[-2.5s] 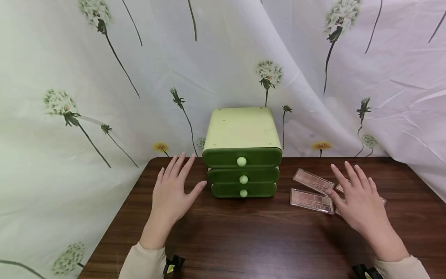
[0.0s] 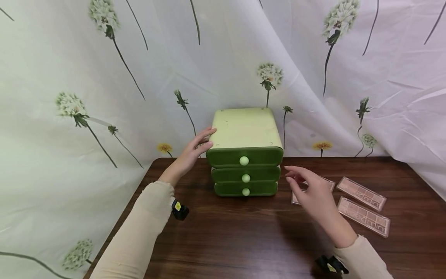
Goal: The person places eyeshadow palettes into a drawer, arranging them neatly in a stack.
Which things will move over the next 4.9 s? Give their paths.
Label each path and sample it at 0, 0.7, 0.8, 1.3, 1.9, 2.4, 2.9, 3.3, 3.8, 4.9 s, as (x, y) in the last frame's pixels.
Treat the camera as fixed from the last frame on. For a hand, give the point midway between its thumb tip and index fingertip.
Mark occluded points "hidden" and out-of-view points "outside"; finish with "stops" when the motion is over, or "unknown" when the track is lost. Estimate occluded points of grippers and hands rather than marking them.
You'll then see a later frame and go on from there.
dark green drawer with round knob: (245, 157) (245, 157) (245, 157) (245, 156) (245, 159) (245, 165) (246, 169) (245, 172) (247, 176) (248, 178)
right hand: (278, 173) (242, 164) (240, 163) (234, 162) (234, 166) (235, 177) (236, 185) (235, 190) (236, 198) (254, 207)

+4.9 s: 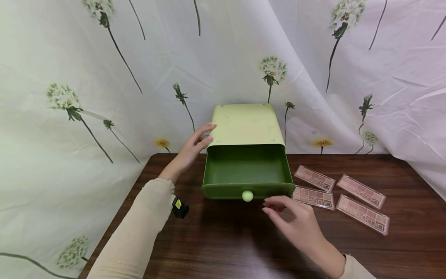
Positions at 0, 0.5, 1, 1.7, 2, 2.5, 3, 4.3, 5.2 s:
pink eyeshadow palette in clear case: (314, 198) (314, 198) (314, 198) (314, 198) (312, 196) (311, 197) (311, 197) (322, 188) (321, 172)
right hand: (256, 205) (287, 204) (297, 198) (298, 194) (295, 195) (293, 195) (293, 196) (304, 187) (303, 172)

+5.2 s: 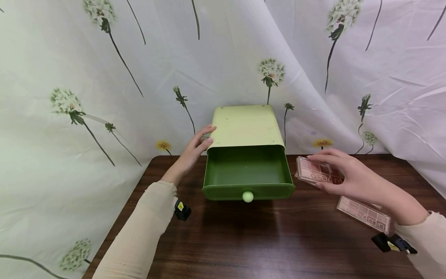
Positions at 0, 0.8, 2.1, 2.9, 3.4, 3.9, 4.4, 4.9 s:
pink eyeshadow palette in clear case: (320, 172) (294, 163) (246, 165) (245, 176) stops
right hand: (302, 172) (277, 163) (229, 169) (229, 178) (229, 178) (229, 171) (246, 166) (279, 162)

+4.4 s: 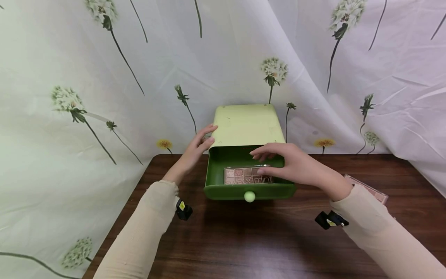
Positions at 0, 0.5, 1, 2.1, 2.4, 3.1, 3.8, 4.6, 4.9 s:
pink eyeshadow palette in clear case: (376, 220) (376, 220) (376, 220) (376, 220) (376, 220) (376, 220) (356, 216) (353, 211) (349, 202)
right hand: (246, 166) (279, 162) (305, 173) (344, 203) (348, 207) (349, 209) (345, 212) (345, 207) (345, 203)

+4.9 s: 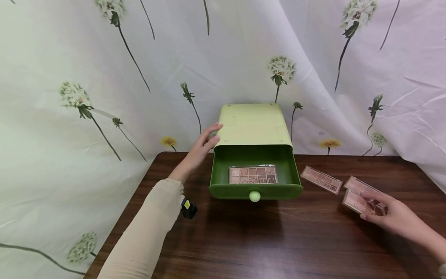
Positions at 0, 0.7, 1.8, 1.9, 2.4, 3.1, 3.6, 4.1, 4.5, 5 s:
pink eyeshadow palette in clear case: (367, 208) (361, 197) (341, 182) (338, 180) (322, 171) (290, 162) (270, 161) (260, 166) (256, 169) (256, 172)
right hand: (351, 205) (344, 194) (322, 180) (319, 179) (304, 170) (273, 162) (254, 164) (244, 169) (240, 173) (240, 175)

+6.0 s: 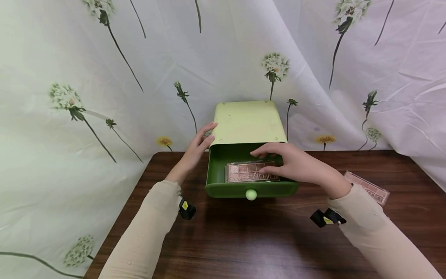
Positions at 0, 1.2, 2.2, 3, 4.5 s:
right hand: (247, 165) (302, 161) (305, 164) (303, 167) (299, 172)

